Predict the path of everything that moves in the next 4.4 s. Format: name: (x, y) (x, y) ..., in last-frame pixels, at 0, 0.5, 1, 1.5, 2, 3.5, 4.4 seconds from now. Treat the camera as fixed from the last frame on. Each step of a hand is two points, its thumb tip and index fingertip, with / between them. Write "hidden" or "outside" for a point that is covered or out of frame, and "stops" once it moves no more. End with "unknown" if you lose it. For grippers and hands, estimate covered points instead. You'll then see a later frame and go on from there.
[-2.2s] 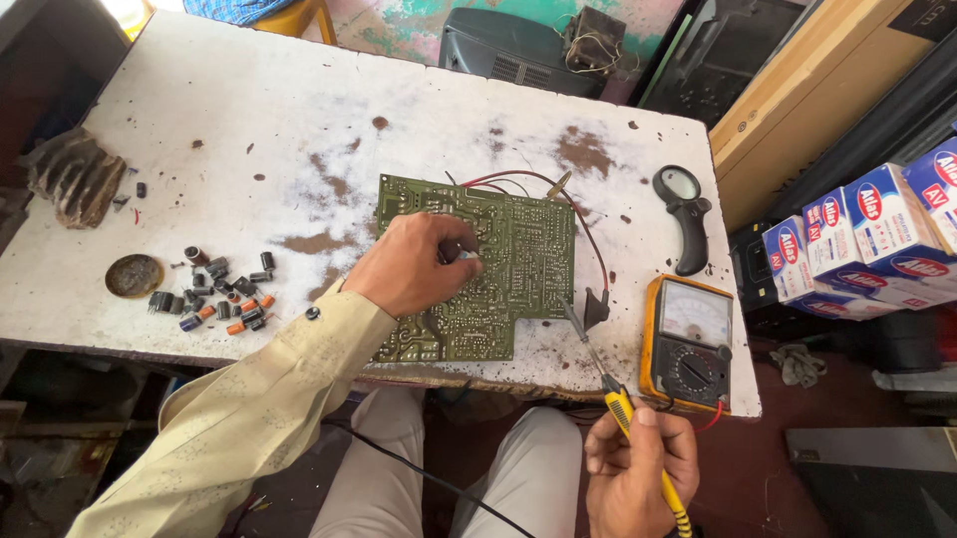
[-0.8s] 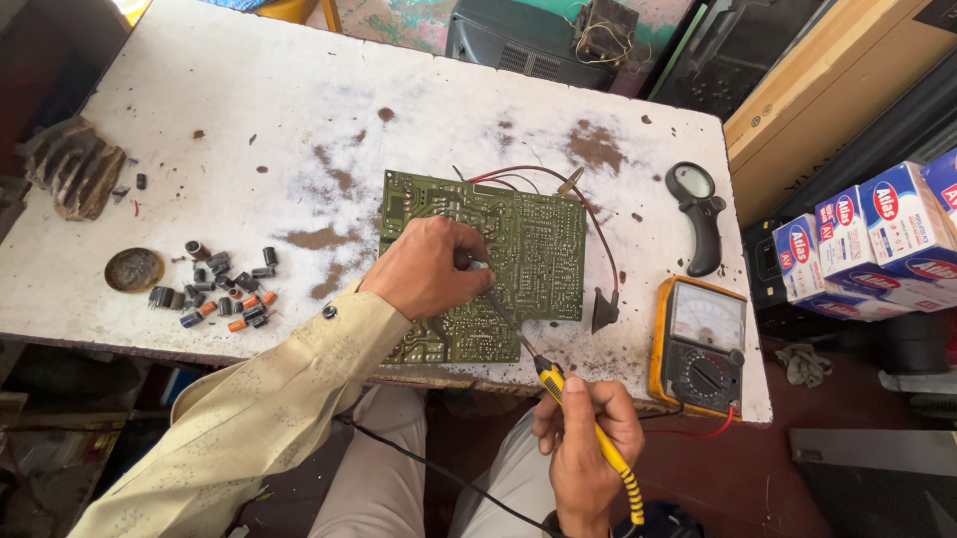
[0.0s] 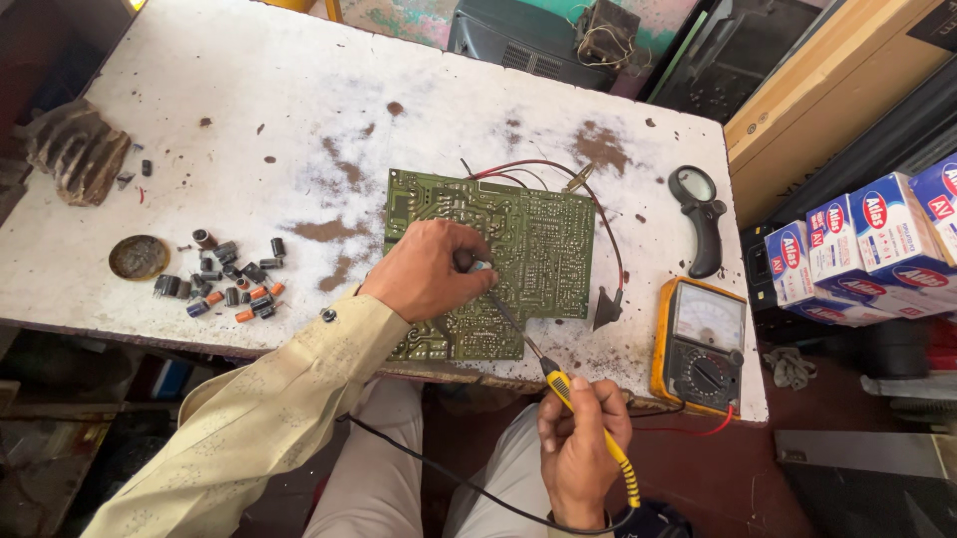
yellow soldering iron: (561, 386) (553, 387) (548, 386) (664, 420) (645, 406) (558, 383) (554, 374)
left hand: (490, 278)/(482, 259) (491, 277)/(483, 256) (488, 276)/(480, 257) (373, 319)/(372, 297) (320, 348)/(314, 323) (496, 267)/(486, 255) (489, 271)/(477, 258)
right hand: (582, 382)/(577, 405) (575, 385)/(572, 411) (569, 384)/(565, 412) (691, 423)/(682, 421) (672, 416)/(659, 409) (581, 383)/(569, 393) (576, 370)/(572, 394)

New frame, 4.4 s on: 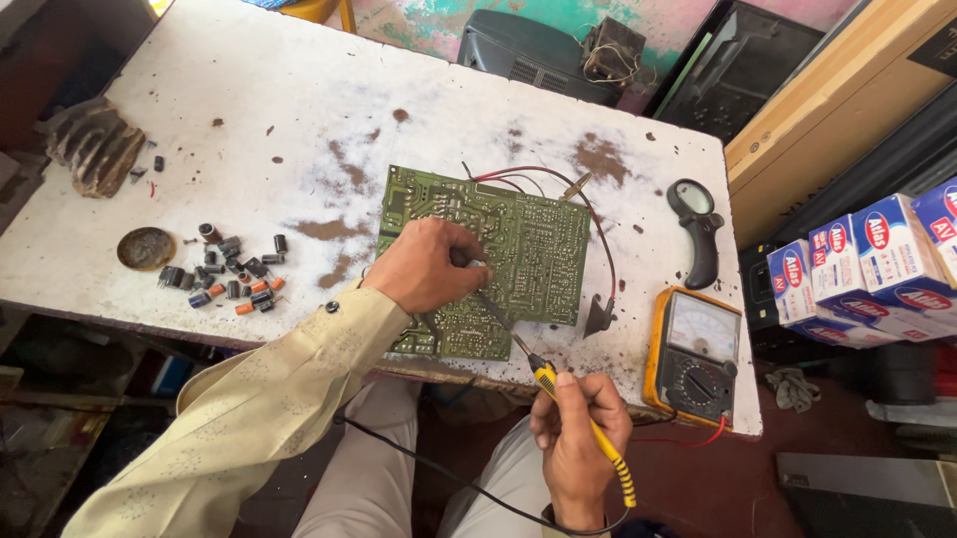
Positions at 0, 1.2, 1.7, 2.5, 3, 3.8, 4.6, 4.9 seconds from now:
yellow soldering iron: (547, 381) (535, 381) (603, 410) (587, 410) (630, 437) (572, 413) (511, 400) (507, 401)
small solder wire spool: (465, 260) (463, 256) (413, 246) (71, 425) (317, 172) (338, 197) stops
left hand: (485, 275)/(475, 263) (483, 271)/(474, 261) (420, 228)/(421, 223) (409, 283)/(401, 269) (341, 177)/(332, 170) (357, 205)/(338, 174) (408, 272)/(388, 230) (411, 274)/(392, 234)
right hand: (569, 377)/(565, 401) (552, 384)/(548, 406) (629, 415)/(618, 418) (612, 414)/(605, 415) (657, 447)/(648, 447) (591, 422)/(589, 409) (506, 412)/(511, 391) (502, 415)/(507, 393)

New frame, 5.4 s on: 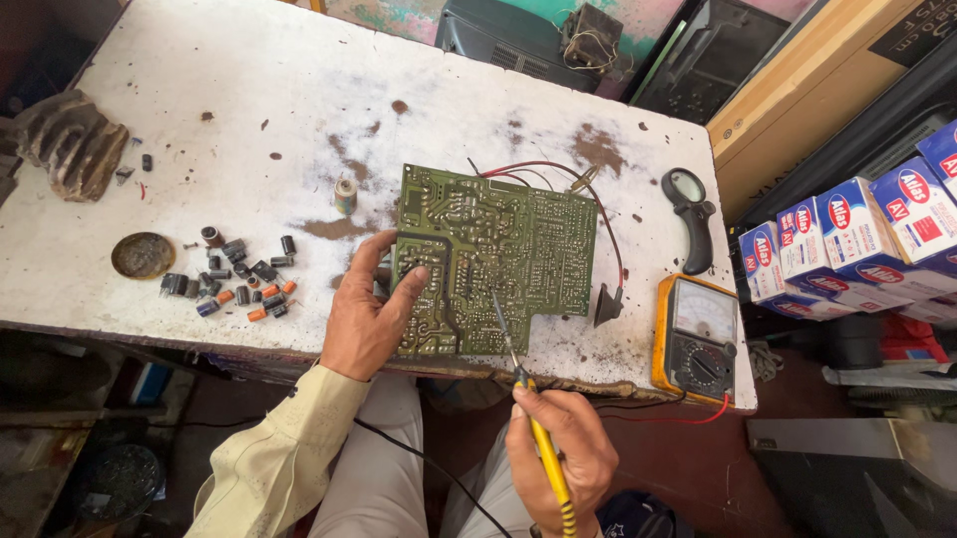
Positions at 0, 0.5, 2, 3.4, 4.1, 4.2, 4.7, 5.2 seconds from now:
yellow soldering iron: (526, 399) (553, 392) (541, 401) (528, 391) (539, 396) (519, 396) (508, 390) (503, 386)
left hand: (423, 274)/(398, 234) (428, 287)/(399, 245) stops
right hand: (517, 410)/(524, 388) (526, 400)/(532, 384) (542, 413)/(546, 395) (521, 402)/(528, 385) (529, 406)/(537, 393) (513, 410)/(520, 397) (497, 405)/(504, 386) (490, 401)/(498, 383)

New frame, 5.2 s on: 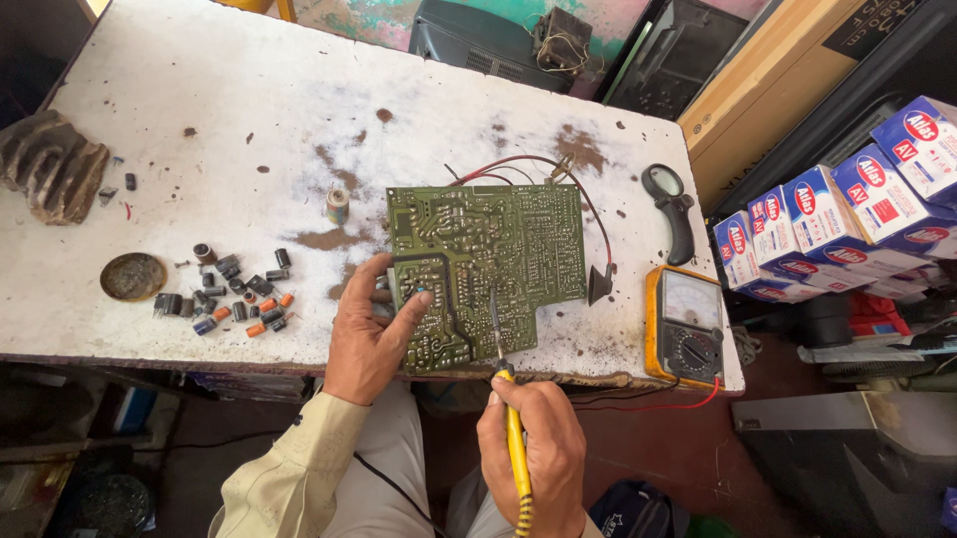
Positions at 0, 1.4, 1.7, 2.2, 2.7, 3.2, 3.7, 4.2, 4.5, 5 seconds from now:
yellow soldering iron: (505, 383) (591, 388) (566, 390) (538, 380) (594, 392) (620, 406) (544, 386) (521, 395) (568, 403) (557, 394)
right hand: (493, 398)/(500, 380) (608, 397)/(607, 384) (580, 400)/(576, 386) (551, 381)/(550, 382) (614, 394)/(598, 399) (643, 417)/(630, 406) (548, 396)/(554, 379) (527, 407)/(536, 392) (577, 416)/(583, 397) (575, 408)/(570, 392)

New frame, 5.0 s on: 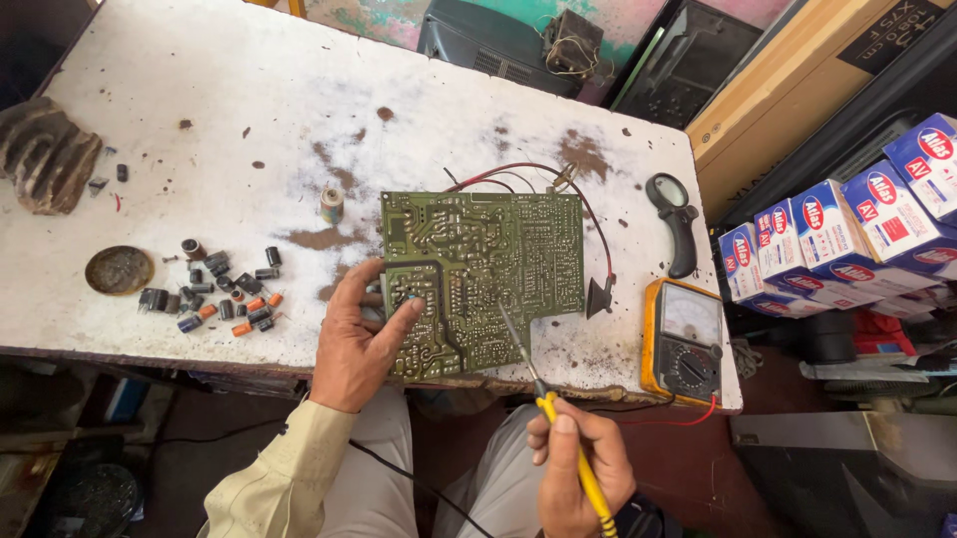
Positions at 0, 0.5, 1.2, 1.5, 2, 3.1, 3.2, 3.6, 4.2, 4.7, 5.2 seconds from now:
yellow soldering iron: (549, 407) (625, 430) (587, 377) (590, 369) (579, 373) (557, 376) (566, 373) (567, 380) (557, 389) (590, 389) (572, 382)
right hand: (566, 422)/(562, 405) (647, 433)/(629, 422) (611, 374)/(599, 372) (614, 362)/(600, 362) (601, 368)/(588, 369) (579, 370)/(564, 382) (586, 366)/(570, 376) (588, 375)/(569, 374) (580, 386)/(565, 387) (595, 404)/(589, 389) (599, 378)/(581, 379)

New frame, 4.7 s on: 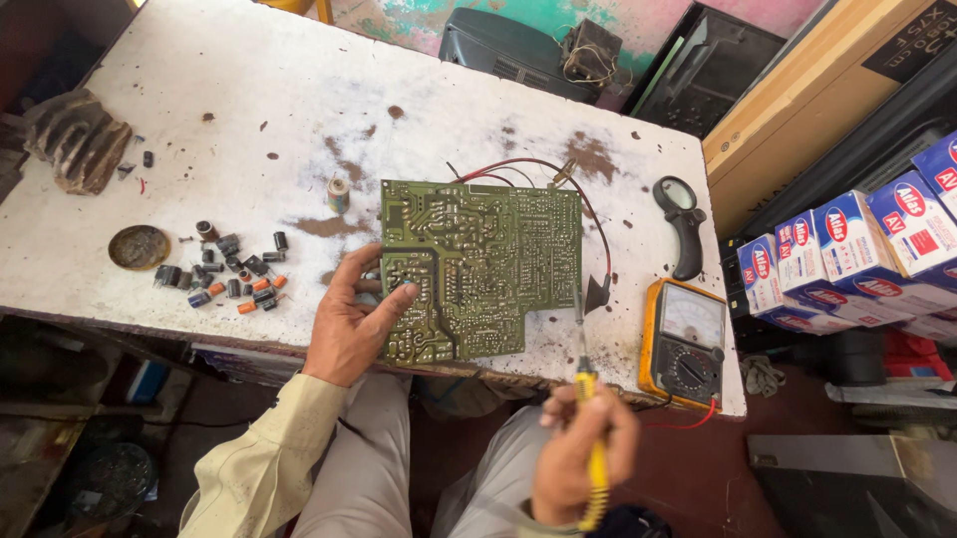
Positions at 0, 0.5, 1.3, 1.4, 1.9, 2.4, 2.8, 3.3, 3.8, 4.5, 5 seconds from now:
yellow soldering iron: (586, 387) (570, 381) (577, 376) (578, 376) (583, 368) (582, 364) (588, 357) (577, 359) (588, 361) stops
right hand: (590, 401)/(585, 386) (597, 377)/(580, 378) (601, 371)/(585, 372) (602, 370)/(585, 373) (605, 361)/(590, 363) (604, 357)/(590, 359) (609, 353)/(594, 352) (605, 351)/(589, 352) (608, 354)/(594, 357) (608, 356)/(590, 362) (609, 361)/(593, 364)

